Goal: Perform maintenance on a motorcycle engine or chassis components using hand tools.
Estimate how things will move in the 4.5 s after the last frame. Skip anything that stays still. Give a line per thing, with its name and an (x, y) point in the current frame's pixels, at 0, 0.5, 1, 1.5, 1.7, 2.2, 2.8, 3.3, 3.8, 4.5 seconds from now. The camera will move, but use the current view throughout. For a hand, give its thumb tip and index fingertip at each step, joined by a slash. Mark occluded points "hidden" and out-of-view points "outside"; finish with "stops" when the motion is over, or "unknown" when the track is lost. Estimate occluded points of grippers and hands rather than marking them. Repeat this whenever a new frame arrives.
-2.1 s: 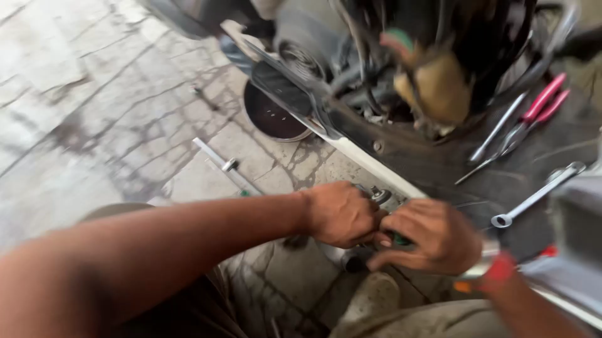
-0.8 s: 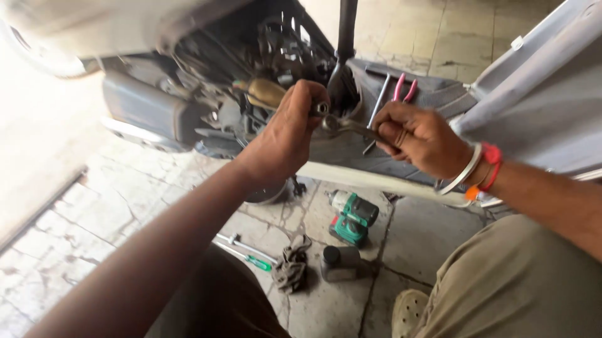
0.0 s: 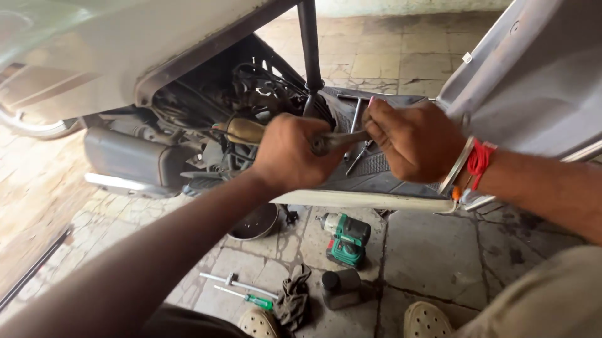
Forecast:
long steel ring spanner: (390, 132) (346, 135) (337, 127) (331, 129) (337, 126) (356, 79) (355, 91) (356, 97) (377, 80) (415, 119)
tubular steel socket: (318, 145) (313, 191) (291, 150) (281, 140) (285, 139) (309, 133) (311, 127) (312, 139) (309, 145) (319, 155)
left hand: (346, 146)/(326, 151) (321, 194)/(299, 197) (301, 151)/(294, 157) (297, 143)/(294, 147) (301, 142)/(301, 145) (320, 136)/(315, 133) (319, 129)/(312, 122) (330, 132)/(316, 144) (330, 145)/(313, 155) (330, 164)/(326, 151)
right hand: (369, 123)/(372, 117) (341, 143)/(337, 136) (325, 137)/(328, 133) (343, 145)/(332, 135) (344, 143)/(348, 128) (362, 73)/(361, 79) (362, 84)/(358, 93) (359, 89)/(359, 97) (383, 64)/(379, 73) (358, 142)/(358, 141)

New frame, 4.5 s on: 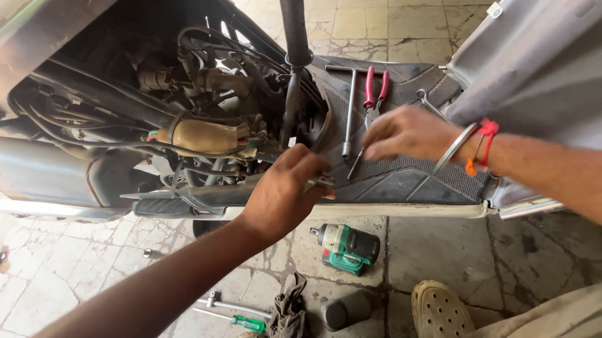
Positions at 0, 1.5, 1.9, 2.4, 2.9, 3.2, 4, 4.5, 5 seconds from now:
long steel ring spanner: (450, 124) (450, 124) (450, 124) (450, 124) (450, 124) (450, 124) (456, 143) (445, 113) (413, 150)
left hand: (334, 194)/(328, 176) (305, 194)/(297, 184) (305, 194)/(298, 183) (304, 193)/(299, 183) (303, 194)/(297, 184) (302, 197)/(297, 186) (331, 219)/(319, 205) (331, 214)/(321, 204) (335, 213)/(324, 204)
right hand: (368, 155)/(365, 149) (279, 133)/(296, 136) (274, 136)/(283, 136) (278, 131)/(284, 132) (284, 133)/(298, 133) (321, 110)/(318, 109) (422, 123)/(435, 118) (418, 81)/(418, 87) (386, 101)/(385, 108)

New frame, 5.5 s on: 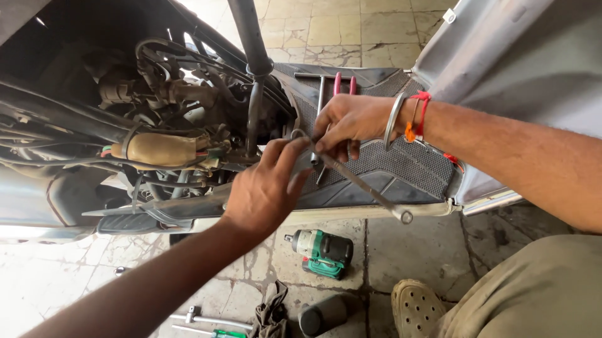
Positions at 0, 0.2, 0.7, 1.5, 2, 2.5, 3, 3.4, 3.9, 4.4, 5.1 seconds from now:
long steel ring spanner: (350, 176) (348, 185) (336, 86) (288, 96) (282, 96) (285, 106) (286, 108) (283, 105) (279, 104) (283, 104) (285, 87)
left hand: (308, 172)/(300, 139) (302, 166)/(298, 154) (326, 171)/(307, 147) (313, 129)/(274, 138) (303, 120)/(280, 124) (305, 123)/(274, 130) (300, 120)/(284, 123) (296, 118)/(275, 126) (295, 117)/(279, 125) (299, 115)/(279, 121) (306, 122)/(288, 127)
right hand: (319, 145)/(318, 151) (315, 157)/(320, 167) (342, 63)/(335, 74) (331, 80)/(329, 78) (331, 90)/(328, 86) (336, 109)/(328, 102) (332, 113)/(330, 102) (330, 112)/(329, 104) (318, 114)/(334, 106) (320, 112)/(334, 116) (323, 50)/(320, 71)

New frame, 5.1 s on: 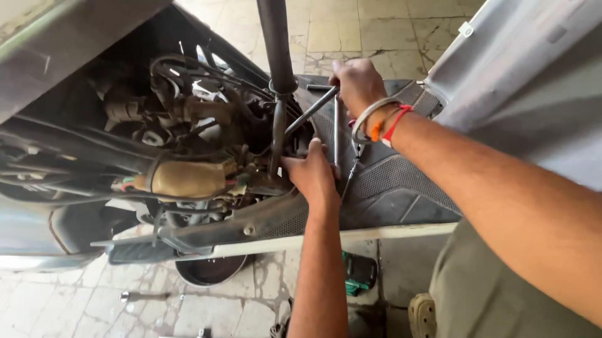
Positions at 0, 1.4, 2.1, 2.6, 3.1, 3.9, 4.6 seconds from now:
long steel ring spanner: (309, 113) (303, 138) (306, 113) (335, 91) (329, 95) (300, 116) (302, 123)
left hand: (316, 137)/(294, 141) (314, 143)/(295, 133) (321, 137)/(273, 141) (311, 145)/(283, 144) (292, 140)/(297, 138) (293, 127)/(276, 135) (297, 135)/(276, 139)
right hand: (335, 60)/(331, 82) (305, 128)/(306, 118) (328, 68)/(324, 61) (370, 11)/(372, 40) (362, 37)/(361, 39) (317, 89)/(338, 100) (325, 108)/(339, 122)

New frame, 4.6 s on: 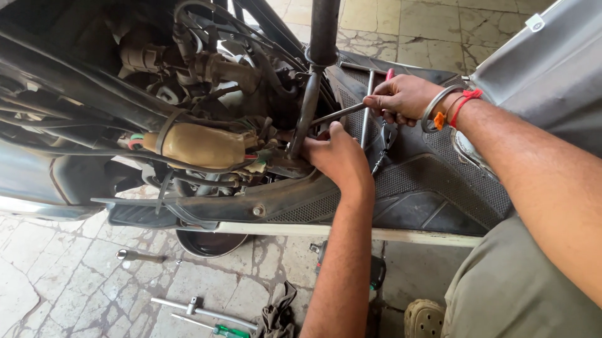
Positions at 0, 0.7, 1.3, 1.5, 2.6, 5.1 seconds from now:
long steel ring spanner: (339, 114) (339, 111) (337, 101) (334, 110) (324, 93) hidden
left hand: (334, 125)/(308, 127) (334, 118)/(317, 128) (336, 116)/(321, 126) (336, 116)/(318, 124) (343, 116)/(341, 122) outside
right hand: (365, 101)/(376, 117) (362, 108)/(393, 103) (358, 88)/(376, 87) (361, 99)/(362, 104) (347, 73)/(362, 59) (345, 157)/(341, 154)

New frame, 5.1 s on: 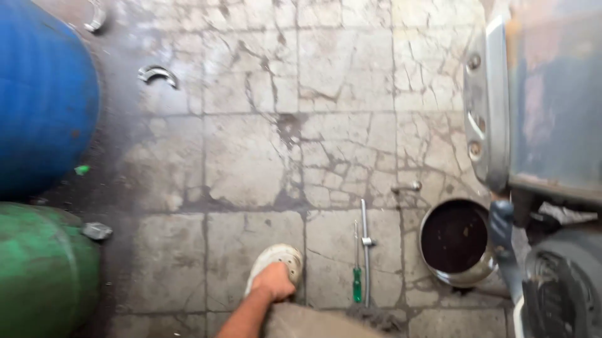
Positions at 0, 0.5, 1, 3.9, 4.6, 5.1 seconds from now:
left hand: (286, 288)/(284, 284) outside unknown

